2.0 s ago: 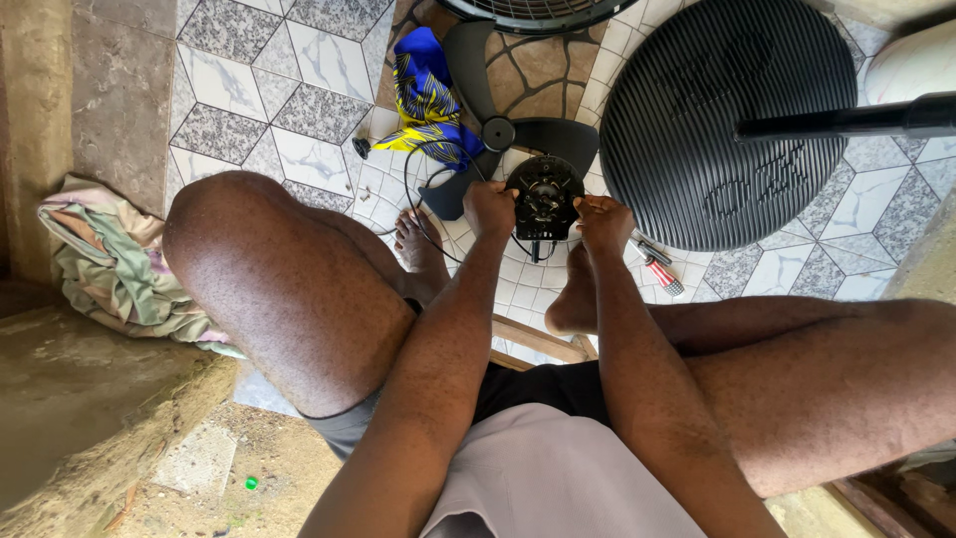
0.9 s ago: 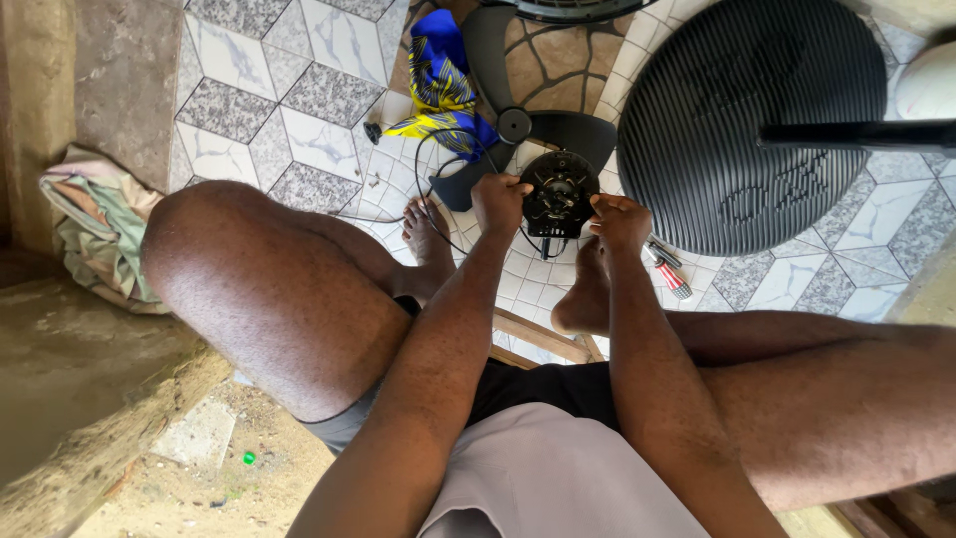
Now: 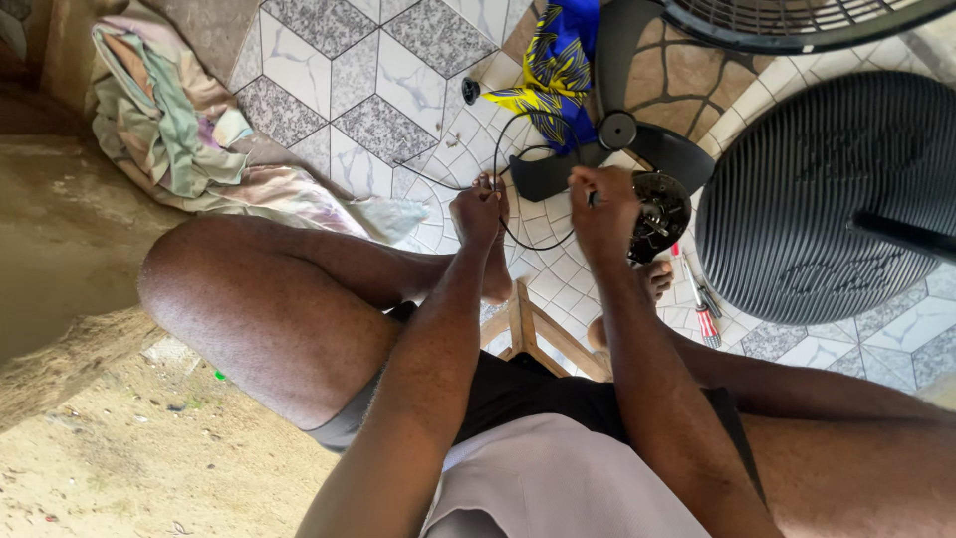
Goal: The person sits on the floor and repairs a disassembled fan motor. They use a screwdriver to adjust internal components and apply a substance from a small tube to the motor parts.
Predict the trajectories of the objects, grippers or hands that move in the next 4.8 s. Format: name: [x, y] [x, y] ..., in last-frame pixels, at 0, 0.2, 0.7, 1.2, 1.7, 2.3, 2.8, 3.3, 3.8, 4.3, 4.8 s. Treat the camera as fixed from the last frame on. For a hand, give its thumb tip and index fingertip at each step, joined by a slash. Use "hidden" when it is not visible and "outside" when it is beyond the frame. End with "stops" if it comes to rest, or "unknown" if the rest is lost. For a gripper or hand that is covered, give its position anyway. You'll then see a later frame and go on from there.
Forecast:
small metal screw: hidden hidden hidden hidden hidden hidden [515, 225] [525, 207] [504, 207] [496, 217] hidden
left hand: [497, 194]/[492, 193] [469, 191]/[467, 193] [441, 165]/[437, 165] [441, 159]/[436, 161] [438, 159]/[434, 160] [441, 166]/[438, 170] [476, 178]/[475, 179] [517, 187]/[514, 204] [495, 182]/[491, 194] [408, 152]/[400, 154] [396, 155]/[397, 152]
right hand: [575, 180]/[579, 173] [515, 204]/[516, 194] [487, 209]/[487, 203] [494, 221]/[493, 216] [498, 223]/[497, 217] [500, 225]/[500, 220] [495, 218]/[495, 209] [509, 201]/[514, 193] [498, 211]/[502, 207] [491, 218]/[496, 215] [503, 225]/[505, 219]

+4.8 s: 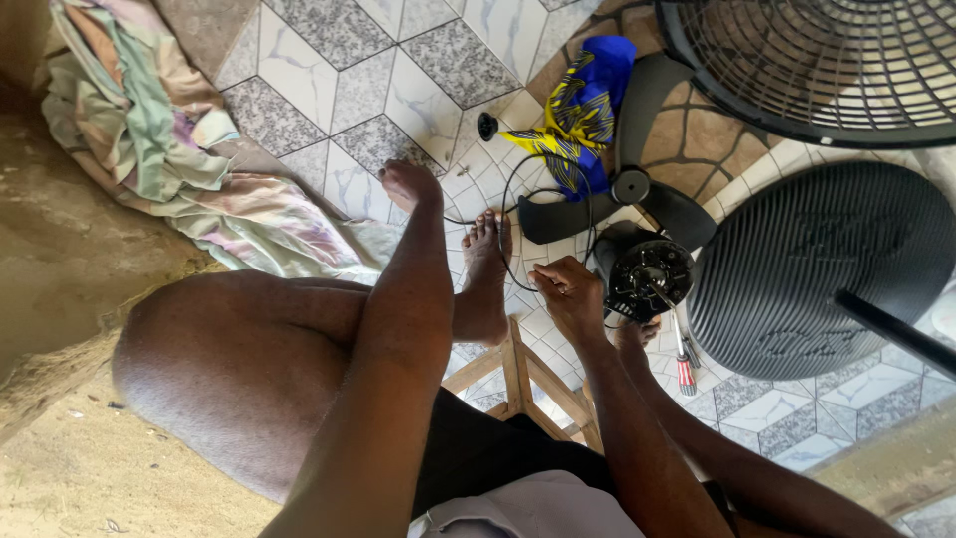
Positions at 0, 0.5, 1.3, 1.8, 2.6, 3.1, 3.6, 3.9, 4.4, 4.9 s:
small metal screw: hidden hidden hidden hidden hidden hidden hidden hidden [695, 325] [719, 326]
left hand: [406, 165]/[407, 162] [437, 157]/[433, 156] [670, 288]/[668, 285] [628, 308]/[626, 308] [612, 298]/[611, 292] [616, 304]/[614, 300] [620, 305]/[618, 302] [629, 293]/[631, 290] [654, 293]/[659, 283] [651, 269]/[650, 265]
right hand: [533, 275]/[537, 268] [557, 280]/[560, 270] [705, 350]/[709, 344] [668, 345]/[670, 336] [656, 336]/[655, 329] [661, 333]/[659, 326] [657, 331]/[659, 325] [670, 330]/[674, 323] [696, 324]/[699, 314] [708, 310]/[714, 306]

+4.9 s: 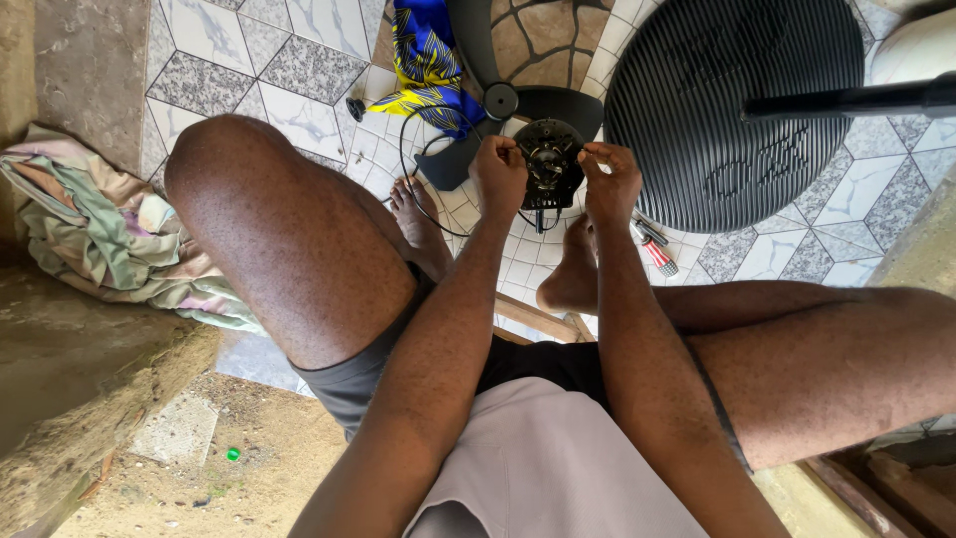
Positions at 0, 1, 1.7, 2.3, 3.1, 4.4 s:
small metal screw: [602, 166] [596, 152] [597, 159] [598, 164] [580, 151] hidden
left hand: [517, 149]/[511, 145] [504, 142]/[503, 135] [501, 168]/[500, 161] [501, 160]/[501, 159] [512, 145]/[513, 146] [516, 151]/[519, 148]
right hand: [582, 156]/[587, 150] [588, 147]/[594, 142] [585, 147]/[587, 145] [579, 153]/[583, 148] [561, 142]/[566, 134] [548, 128]/[546, 120]

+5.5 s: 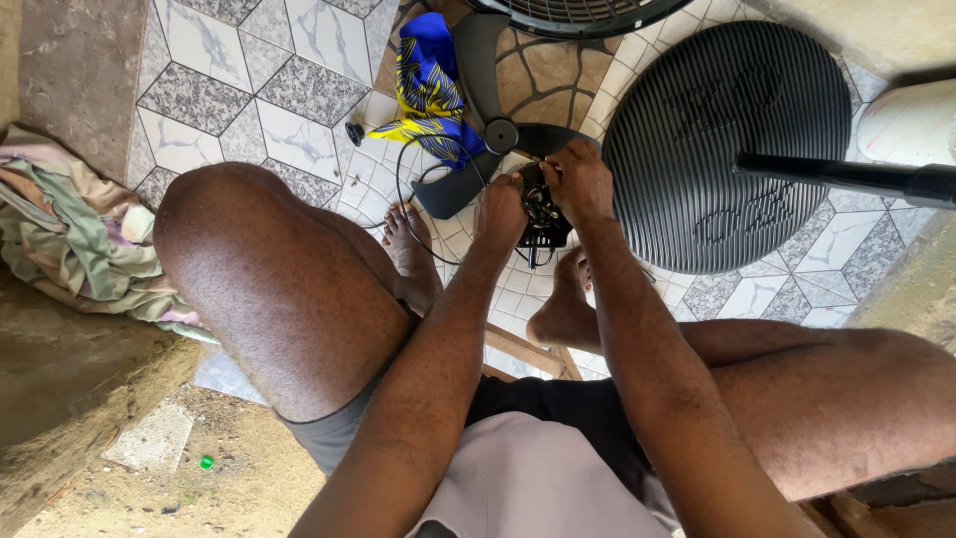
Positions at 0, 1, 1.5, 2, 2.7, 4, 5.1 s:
left hand: [517, 192]/[518, 180] [514, 190]/[517, 182] [512, 196]/[518, 182] [513, 189]/[516, 182] [511, 195]/[517, 179] [489, 220]/[495, 215] [538, 252]/[535, 254]
right hand: [544, 166]/[551, 160] [543, 168]/[548, 162] [544, 167]/[548, 163] [540, 166]/[549, 160] [544, 165]/[553, 158] [624, 272]/[624, 269] [615, 249]/[613, 249]

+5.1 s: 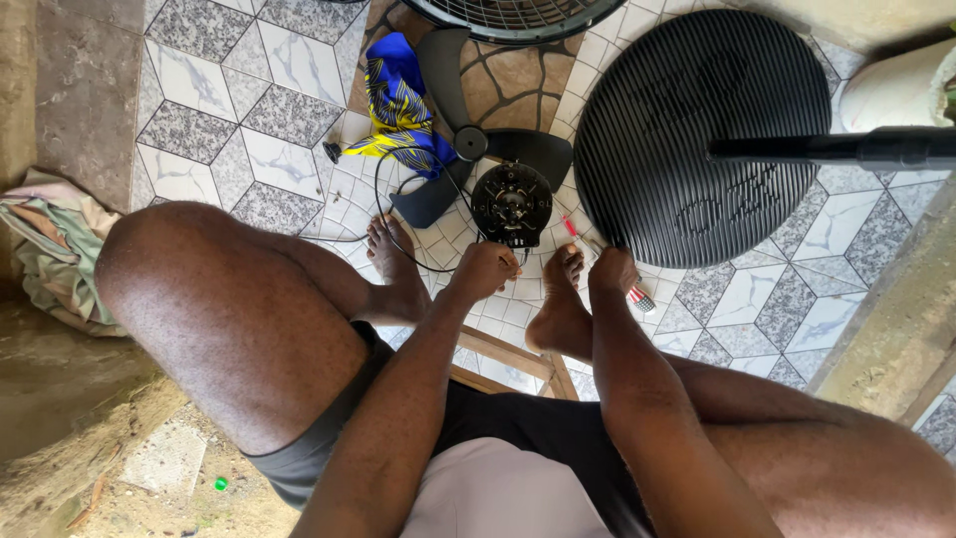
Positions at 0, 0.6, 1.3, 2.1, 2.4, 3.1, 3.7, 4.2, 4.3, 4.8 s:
red and white handled screwdriver: [638, 296] [627, 291] [592, 271] [540, 286] [524, 277] [542, 263] [532, 265] [510, 264] stops
left hand: [518, 268]/[516, 269] [528, 273]/[530, 270] [537, 246]/[537, 257] [553, 272]/[539, 290] [528, 240]/[533, 257] [505, 227]/[518, 224] [443, 219]/[449, 216] [415, 241]/[417, 238] [406, 245]/[413, 240] [423, 217]/[420, 207]
right hand: [608, 260]/[606, 260] [596, 256]/[598, 257] [591, 208]/[585, 213] [565, 221]/[561, 213] [524, 258]/[533, 240] [542, 275]/[534, 246] [539, 279]/[524, 252] [520, 280]/[507, 254] stops

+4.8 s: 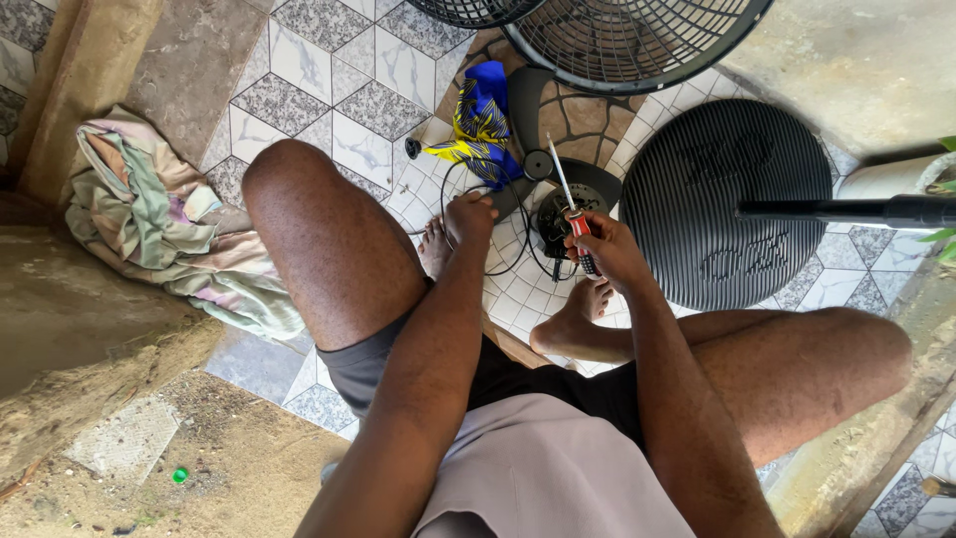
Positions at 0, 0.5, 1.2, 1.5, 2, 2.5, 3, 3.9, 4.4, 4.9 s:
red and white handled screwdriver: [577, 221] [610, 226] [653, 157] [652, 150] [649, 147] [644, 150] [645, 151] [644, 153] [636, 161] [630, 157]
left hand: [484, 198]/[482, 191] [561, 199]/[583, 179] [610, 173]/[608, 168] [606, 173]/[603, 168] [604, 173]/[603, 170] [602, 170]/[601, 169] [600, 173]/[597, 171] [600, 174]/[600, 170] [600, 177]/[604, 169] [613, 176]/[612, 166]
right hand: [578, 240]/[570, 218] [613, 245]/[612, 218] [644, 170]/[657, 133] [644, 163]/[658, 128] [639, 162]/[653, 128] [633, 163]/[651, 129] [636, 162]/[651, 130] [636, 163]/[651, 132] [620, 173]/[643, 153] [605, 168]/[645, 151]

